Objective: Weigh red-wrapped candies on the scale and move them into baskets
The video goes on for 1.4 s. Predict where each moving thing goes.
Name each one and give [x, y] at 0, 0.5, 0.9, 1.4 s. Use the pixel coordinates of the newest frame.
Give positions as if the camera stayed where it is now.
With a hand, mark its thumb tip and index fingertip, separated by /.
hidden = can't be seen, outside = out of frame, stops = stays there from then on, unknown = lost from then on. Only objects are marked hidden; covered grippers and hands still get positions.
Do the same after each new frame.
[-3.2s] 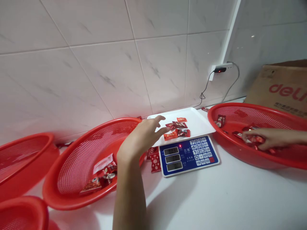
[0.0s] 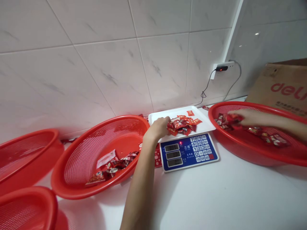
handful of red-wrapped candies: hidden [184, 117] [198, 102] [220, 99]
left hand: [169, 133]/[170, 124] [170, 131]/[169, 126] [165, 133]/[167, 124] [158, 129]/[160, 119]

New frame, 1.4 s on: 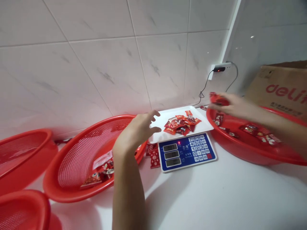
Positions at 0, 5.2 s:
handful of red-wrapped candies: [219, 99] [255, 116]
right hand: [202, 105]/[209, 104] [239, 117]/[238, 117]

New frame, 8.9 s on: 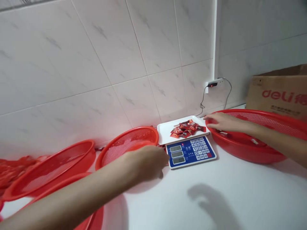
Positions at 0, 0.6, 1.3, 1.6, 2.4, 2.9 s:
pile of red-wrapped candies: [187, 129] [186, 131] [181, 126] [177, 124] [136, 143] [137, 145]
left hand: [157, 176]/[159, 172] [176, 141]/[176, 121] [183, 132]/[182, 132] [180, 131]/[179, 131] [141, 146]/[141, 146] [135, 145]/[134, 145]
right hand: [205, 126]/[201, 124] [194, 135]/[186, 118] [182, 133]/[177, 128] [177, 131]/[173, 127] [135, 149]/[135, 143] [133, 156]/[137, 137]

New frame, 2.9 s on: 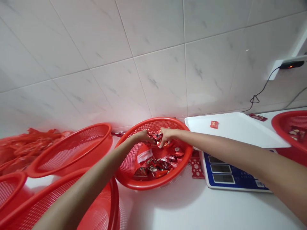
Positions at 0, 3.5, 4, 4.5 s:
red plastic mesh basket: [293, 135] [293, 135] [293, 135] outside
pile of red-wrapped candies: [158, 137] [164, 139] stops
left hand: [156, 138]/[155, 137] outside/[292, 219] outside/[289, 216] [281, 165]/[278, 149]

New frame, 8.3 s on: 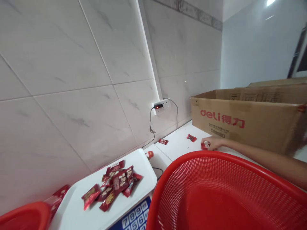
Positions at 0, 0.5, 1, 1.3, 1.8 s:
few loose red-wrapped candies: [205, 146] [193, 142] [162, 144] [110, 188] hidden
right hand: [199, 143]/[202, 144] [192, 147]/[191, 144] [157, 151]/[153, 145] [109, 193]/[98, 198] [137, 227]/[137, 199]

